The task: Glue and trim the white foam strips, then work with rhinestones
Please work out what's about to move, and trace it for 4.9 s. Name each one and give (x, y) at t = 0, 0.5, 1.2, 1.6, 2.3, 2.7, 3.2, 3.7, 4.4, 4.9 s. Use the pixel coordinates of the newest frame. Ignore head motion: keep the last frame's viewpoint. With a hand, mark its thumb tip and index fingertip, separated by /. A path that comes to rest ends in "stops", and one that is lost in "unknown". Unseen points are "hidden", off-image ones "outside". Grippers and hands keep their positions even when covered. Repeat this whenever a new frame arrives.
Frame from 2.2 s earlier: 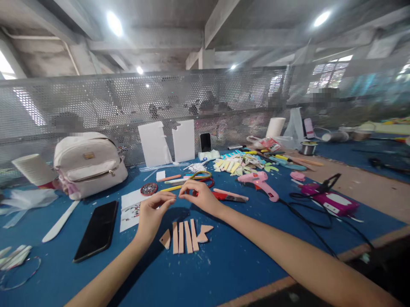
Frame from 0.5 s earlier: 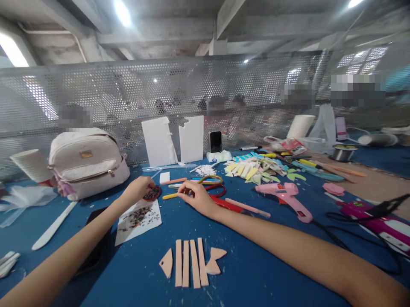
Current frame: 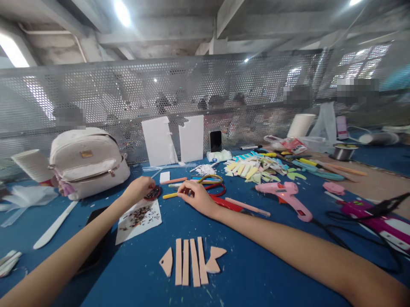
right hand: (178, 193)/(179, 195) (178, 194)/(179, 196) (179, 194)/(179, 195) (179, 194)/(179, 195) (181, 188)/(182, 191) stops

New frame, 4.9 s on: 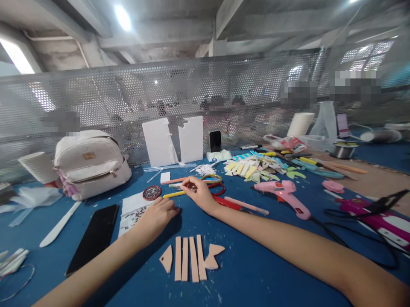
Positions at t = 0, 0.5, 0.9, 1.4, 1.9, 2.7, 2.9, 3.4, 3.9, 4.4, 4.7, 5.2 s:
pinch of tiny rhinestones: hidden hidden hidden hidden hidden hidden hidden hidden hidden hidden (157, 188) (180, 206)
left hand: (175, 212)/(178, 213) (175, 212)/(178, 213) (176, 209)/(176, 214) (179, 209)/(177, 206) (176, 206)/(178, 206) (152, 193)/(152, 189) (152, 193)/(151, 189) (152, 194)/(152, 188) (152, 194)/(151, 189) (154, 192)/(153, 187) (158, 191)/(157, 187) (180, 207)/(180, 210)

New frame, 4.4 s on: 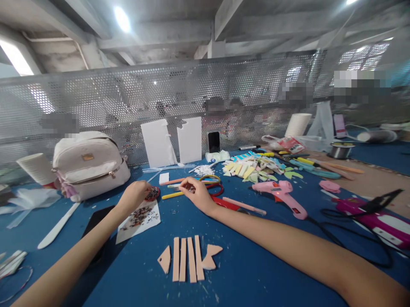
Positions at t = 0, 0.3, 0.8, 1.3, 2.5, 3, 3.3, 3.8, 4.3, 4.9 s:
pinch of tiny rhinestones: hidden (155, 189) (179, 207) (178, 209) stops
left hand: (153, 192)/(152, 187) (157, 192)/(156, 188) (178, 207)/(178, 210) (180, 209)/(178, 211) (178, 207)/(174, 206) (180, 206)/(179, 209) (173, 203)/(175, 205) (168, 214)/(168, 212) (169, 217)/(169, 215) (169, 218)/(169, 214)
right hand: (180, 187)/(181, 189) (180, 187)/(181, 189) (180, 187)/(181, 189) (180, 187)/(181, 190) (179, 187)/(181, 190) (178, 189)/(180, 191) (181, 191)/(181, 194) (182, 197)/(183, 200) (183, 209)/(184, 211) (186, 208)/(186, 209)

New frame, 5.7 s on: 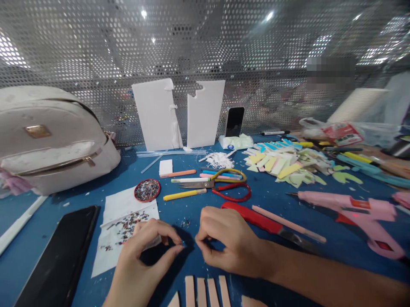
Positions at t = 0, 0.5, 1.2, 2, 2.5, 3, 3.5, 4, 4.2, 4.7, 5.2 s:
left hand: (176, 240)/(177, 243) (183, 240)/(186, 246) (198, 213)/(182, 215) (214, 209)/(198, 219) (210, 211)/(197, 218) (204, 205)/(192, 215) (192, 209)/(191, 215) (178, 223)/(183, 225) (181, 224)/(186, 226) (182, 224)/(185, 229) (179, 235)/(180, 240)
right hand: (202, 236)/(206, 244) (198, 239)/(202, 245) (214, 208)/(201, 199) (210, 212)/(204, 212) (203, 214)/(199, 213) (196, 224)/(192, 217) (203, 212)/(201, 212) (201, 212)/(200, 213) (199, 212)/(199, 215) (199, 212)/(198, 214) (199, 230)/(202, 237)

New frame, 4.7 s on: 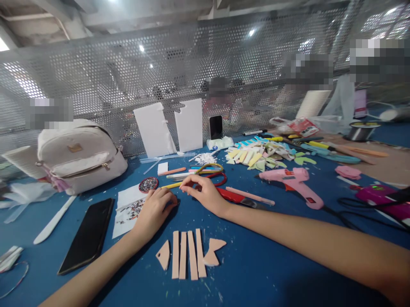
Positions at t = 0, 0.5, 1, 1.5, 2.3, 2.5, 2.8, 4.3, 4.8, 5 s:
left hand: (173, 202)/(176, 205) (169, 205)/(170, 208) (165, 209)/(167, 208) stops
right hand: (180, 186)/(181, 189) (180, 196)/(182, 201) (186, 205)/(186, 207) stops

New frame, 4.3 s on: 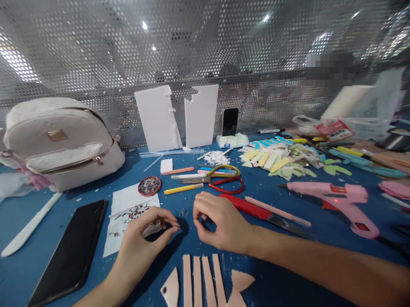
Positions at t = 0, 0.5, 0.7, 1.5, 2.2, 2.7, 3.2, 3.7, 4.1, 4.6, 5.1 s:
left hand: (174, 224)/(177, 224) (175, 224)/(177, 226) (174, 223)/(177, 226) (174, 224)/(176, 227) (173, 220)/(176, 222) (173, 223)/(177, 226) (179, 230)/(181, 234) (177, 225)/(179, 232) (179, 228)/(181, 235) (181, 238)/(176, 244) (181, 240)/(176, 248)
right hand: (200, 220)/(201, 223) (200, 220)/(201, 223) (200, 221)/(201, 224) (199, 225)/(201, 228) (192, 218)/(193, 223) (191, 224)/(191, 227) (189, 232)/(189, 235) (192, 215)/(193, 218) (194, 222)/(196, 225) (193, 231)/(197, 237) (193, 235)/(196, 239)

